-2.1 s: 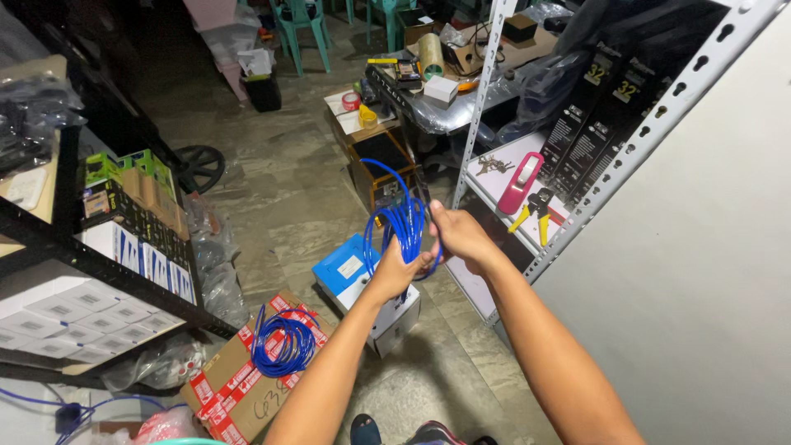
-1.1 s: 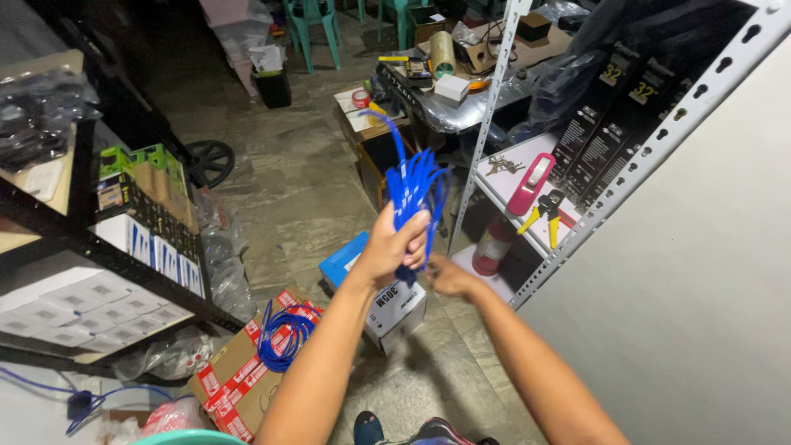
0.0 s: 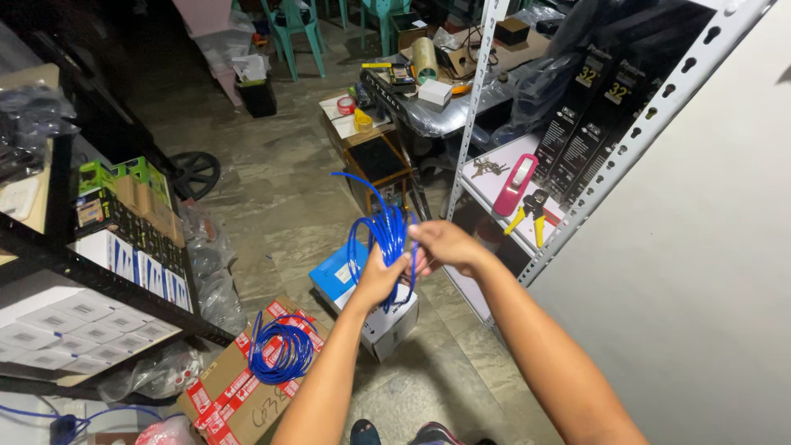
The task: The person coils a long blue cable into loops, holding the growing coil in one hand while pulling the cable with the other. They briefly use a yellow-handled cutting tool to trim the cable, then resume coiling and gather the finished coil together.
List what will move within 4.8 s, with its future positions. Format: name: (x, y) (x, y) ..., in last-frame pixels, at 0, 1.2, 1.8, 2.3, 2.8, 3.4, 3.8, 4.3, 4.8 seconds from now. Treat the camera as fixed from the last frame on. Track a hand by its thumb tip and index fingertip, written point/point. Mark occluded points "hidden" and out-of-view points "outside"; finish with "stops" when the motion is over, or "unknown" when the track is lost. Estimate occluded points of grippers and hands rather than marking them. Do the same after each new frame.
long blue cable coil: (387, 244) (350, 252) (334, 236) (324, 211) (328, 210) (362, 234) (361, 249) (396, 246) (418, 257)
left hand: (409, 252)/(403, 232) (358, 226)/(354, 224) (372, 209)/(349, 208) (386, 194)/(356, 190) (387, 190)/(358, 187) (389, 205)/(383, 205) (385, 220)/(381, 222) (420, 230)/(418, 229) (439, 243)/(441, 246)
right hand: (412, 229)/(410, 249) (422, 277)/(419, 273) (439, 268)/(429, 270) (438, 281)/(434, 284) (442, 286)/(429, 289) (426, 309)/(418, 304) (418, 303)/(412, 297) (394, 334)/(390, 307) (385, 330)/(385, 303)

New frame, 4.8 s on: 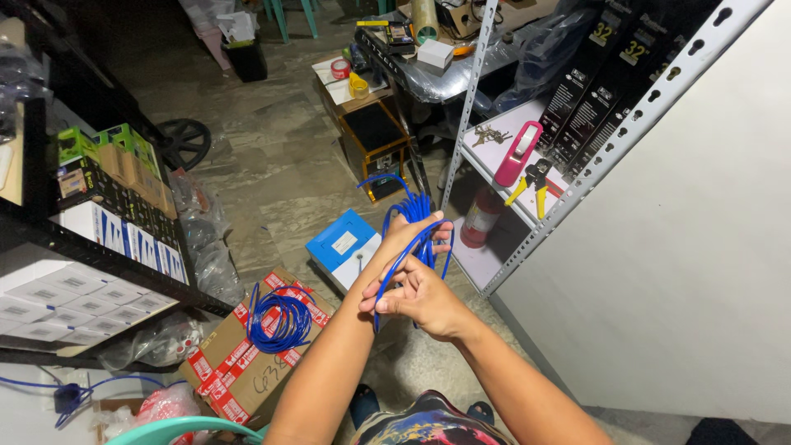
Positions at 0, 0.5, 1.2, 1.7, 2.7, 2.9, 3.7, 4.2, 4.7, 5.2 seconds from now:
long blue cable coil: (417, 229) (410, 228) (388, 218) (386, 185) (392, 218) (394, 222) (417, 235) (419, 231) (373, 205) (369, 194)
left hand: (438, 214)/(440, 217) (422, 203)/(424, 204) (353, 181)/(362, 191) (326, 169)/(347, 171) (411, 221)/(406, 204) (412, 219)/(411, 208) (403, 238)/(406, 228) (411, 225)/(411, 225) (344, 168)/(335, 189) (381, 215)/(373, 204)
right hand: (383, 302)/(383, 275) (386, 320)/(377, 299) (438, 301)/(434, 311) (441, 303)/(437, 305) (417, 204)/(418, 224) (413, 213)/(415, 231) (424, 221)/(420, 215) (424, 211)/(428, 219) (388, 346)/(368, 330) (482, 239)/(480, 248)

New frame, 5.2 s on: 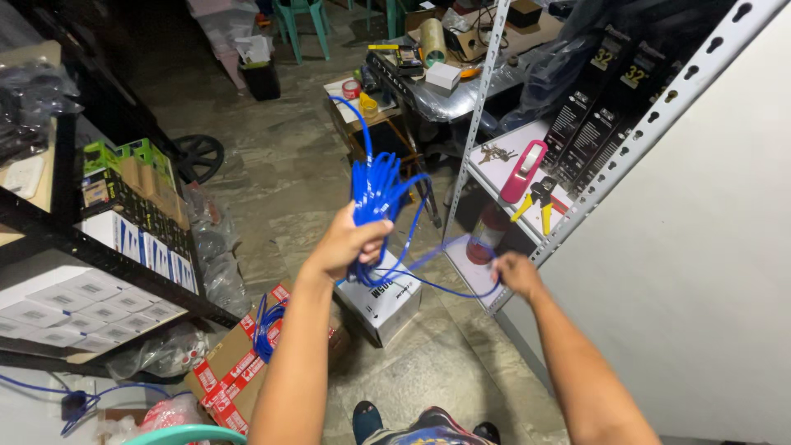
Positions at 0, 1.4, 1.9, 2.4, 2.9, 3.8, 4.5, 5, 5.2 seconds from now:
long blue cable coil: (377, 208) (372, 177) (349, 220) (323, 229) (304, 217) (311, 211) (338, 211) (362, 196) (368, 196)
left hand: (389, 228)/(382, 217) (385, 181)/(388, 184) (348, 191)/(348, 190) (358, 197)/(344, 199) (363, 193)/(350, 200) (376, 191)/(360, 196) (412, 214)/(403, 221) (434, 213)/(419, 216) (434, 215)/(420, 214)
right hand: (488, 255)/(486, 264) (399, 256)/(392, 250) (454, 275)/(453, 276) (469, 287)/(461, 295) (459, 295)/(457, 300) (452, 328)/(451, 341) (436, 291)/(438, 286) (443, 294)/(437, 303) (440, 294)/(435, 302)

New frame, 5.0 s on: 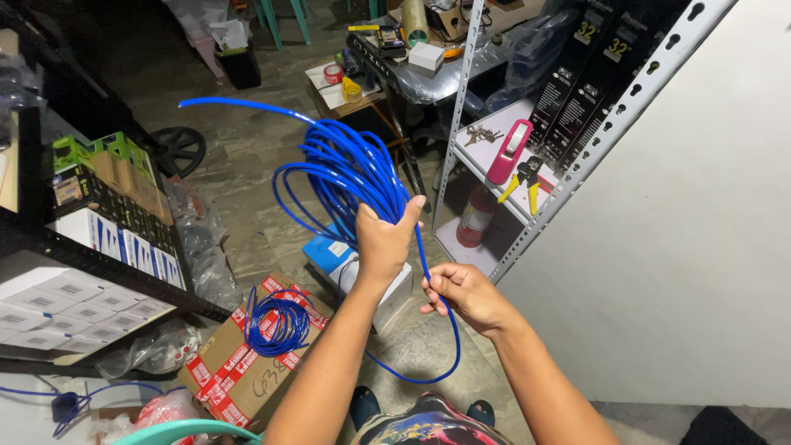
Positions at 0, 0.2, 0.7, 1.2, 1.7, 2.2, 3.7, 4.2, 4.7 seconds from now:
long blue cable coil: (346, 183) (352, 182) (364, 184) (398, 209) (428, 239) (424, 240) (345, 212) (321, 208) (352, 171)
left hand: (420, 197)/(405, 200) (420, 199)/(406, 199) (423, 202)/(408, 197) (447, 245)/(435, 222) (453, 293)/(452, 267) (451, 295)/(447, 266) (396, 214)/(381, 214) (387, 204)/(366, 206) (412, 204)/(394, 202)
right hand: (432, 278)/(427, 288) (429, 278)/(425, 287) (427, 283)/(421, 290) (468, 225)/(458, 242) (476, 159)/(469, 146) (502, 167)/(483, 159) (412, 256)/(429, 224) (421, 252)/(417, 255) (413, 277)/(406, 281)

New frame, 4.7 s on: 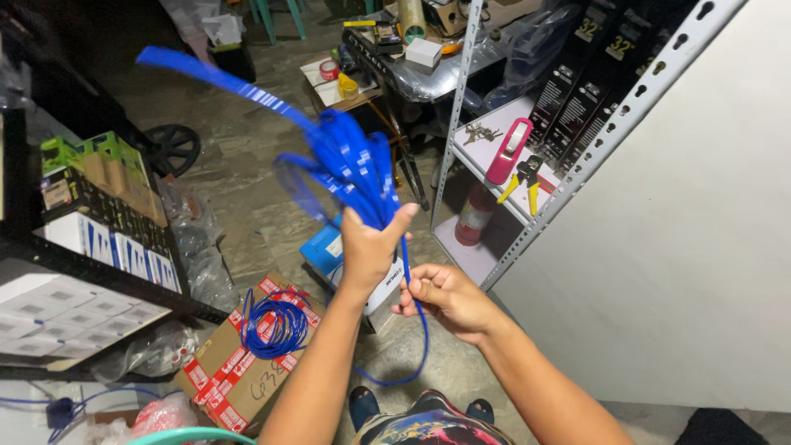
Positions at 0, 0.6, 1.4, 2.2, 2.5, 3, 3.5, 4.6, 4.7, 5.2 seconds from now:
long blue cable coil: (349, 173) (393, 179) (390, 215) (406, 211) (391, 194) (394, 184) (403, 180) (408, 165) (409, 163) (414, 168)
yellow-handled crimping tool: (525, 178) (525, 178) (525, 178) (525, 178) (525, 178) (525, 178) (518, 189) (479, 184) stops
left hand: (410, 207)/(392, 205) (434, 216)/(418, 202) (417, 237)/(411, 219) (428, 230)/(431, 211) (426, 223)/(417, 209) (432, 213)/(416, 189) (439, 214)/(424, 188) (449, 203)/(436, 182) stops
right hand: (412, 281)/(405, 285) (406, 286)/(398, 288) (427, 240)/(422, 237) (441, 221)/(430, 222) (484, 203)/(491, 212) (482, 211)/(546, 209) (508, 216)/(506, 183) (471, 233)/(485, 190) (470, 231)/(488, 183) (465, 229)/(495, 170)

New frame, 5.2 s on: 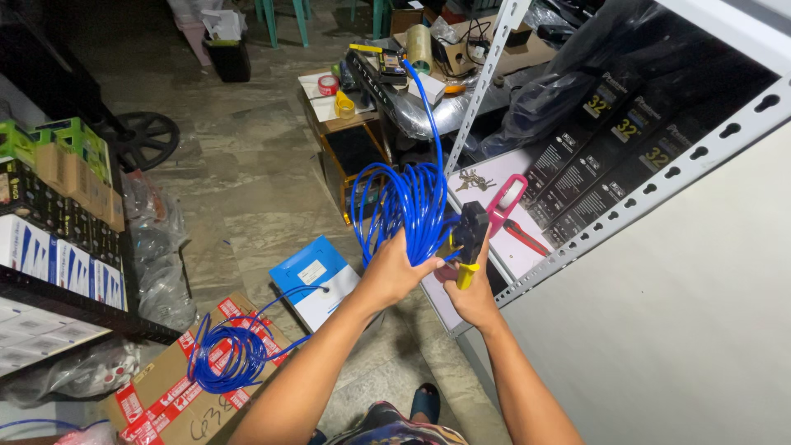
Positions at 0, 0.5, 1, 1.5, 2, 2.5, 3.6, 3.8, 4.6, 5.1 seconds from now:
long blue cable coil: (404, 215) (400, 208) (397, 205) (402, 205) (401, 212) (390, 221) (384, 231) (361, 234) (370, 243) (360, 250)
yellow-handled crimping tool: (468, 242) (467, 242) (465, 239) (467, 238) (455, 241) (438, 245) (450, 248) (447, 267) (504, 241) (510, 242)
left hand: (440, 262)/(426, 226) (437, 263)/(425, 229) (435, 262)/(423, 225) (437, 259)/(424, 222) (435, 256)/(428, 218) (422, 256)/(414, 226) (415, 254)/(407, 221) (395, 251)/(384, 222) (400, 252)/(390, 236) (393, 255)/(378, 241)
right hand: (448, 282)/(486, 225) (448, 283)/(474, 230) (435, 271)/(469, 225) (435, 268)/(491, 225) (434, 270)/(463, 233) (420, 268)/(428, 249) (431, 267)/(440, 262) (441, 286)/(445, 272) (482, 242)/(528, 258) (498, 246)/(531, 256)

